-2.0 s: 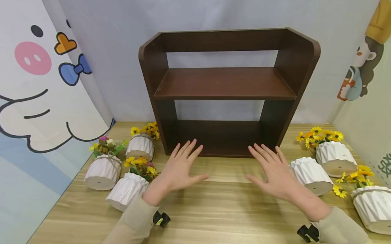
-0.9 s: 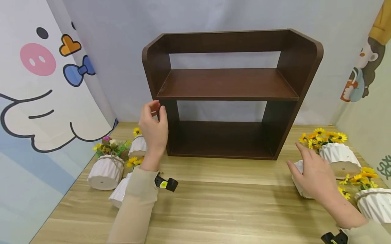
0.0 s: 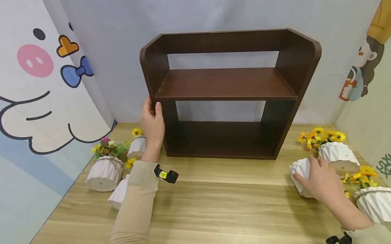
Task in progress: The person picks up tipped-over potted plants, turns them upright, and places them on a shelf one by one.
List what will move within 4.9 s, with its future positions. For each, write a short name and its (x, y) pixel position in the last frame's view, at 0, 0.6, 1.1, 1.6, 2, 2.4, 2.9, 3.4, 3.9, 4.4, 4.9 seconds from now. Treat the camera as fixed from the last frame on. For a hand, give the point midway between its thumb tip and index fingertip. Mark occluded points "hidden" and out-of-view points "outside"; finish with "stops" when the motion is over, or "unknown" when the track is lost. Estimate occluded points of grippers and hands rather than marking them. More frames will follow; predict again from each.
white ribbed pot with red succulent: (305, 178) (307, 180) (305, 180) (304, 181) (300, 179) (301, 176) (302, 181) (297, 181) (294, 181) (279, 174) (263, 151)
right hand: (293, 162) (296, 158) (294, 163) (293, 163) (293, 161) (294, 161) (297, 171) (291, 165) (289, 167) (278, 154) (267, 134)

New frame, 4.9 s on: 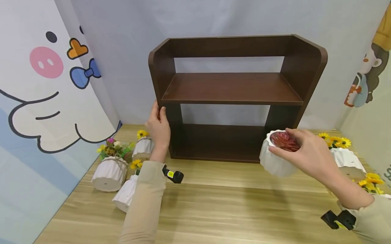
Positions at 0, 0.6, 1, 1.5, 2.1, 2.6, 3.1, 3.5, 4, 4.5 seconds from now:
white ribbed pot with red succulent: (280, 153) (261, 129) (248, 114) (239, 96) (230, 86) (228, 84) (226, 83) (211, 80) (197, 79) (189, 78)
right hand: (271, 138) (252, 114) (240, 97) (232, 80) (222, 71) (220, 69) (224, 68) (209, 67) (196, 65) (188, 65)

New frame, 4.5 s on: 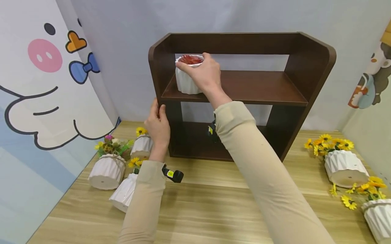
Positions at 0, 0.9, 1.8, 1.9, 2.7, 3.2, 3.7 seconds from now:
right hand: (189, 62) (194, 73) (226, 92) (230, 93) (260, 112) (275, 126) (295, 142)

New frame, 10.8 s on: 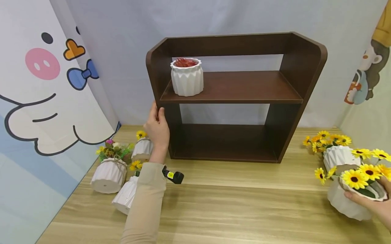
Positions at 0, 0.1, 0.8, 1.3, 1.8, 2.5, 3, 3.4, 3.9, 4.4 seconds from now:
white twine-tied pot with yellow flowers: (353, 196) (353, 193) (332, 167) (312, 152) (294, 137) (276, 107) (257, 87) (243, 86) (234, 82) (231, 79)
right hand: (355, 180) (353, 175) (326, 149) (306, 135) (293, 119) (275, 89) (257, 70) (243, 68) (232, 65) (227, 62)

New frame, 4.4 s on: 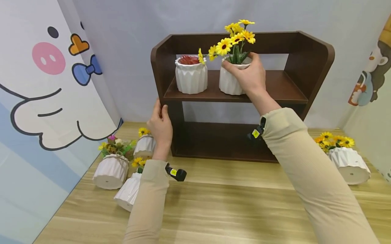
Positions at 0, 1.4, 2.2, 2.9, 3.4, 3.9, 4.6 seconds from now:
right hand: (232, 60) (235, 65) (250, 76) (271, 86) (282, 97) (299, 112) (311, 133)

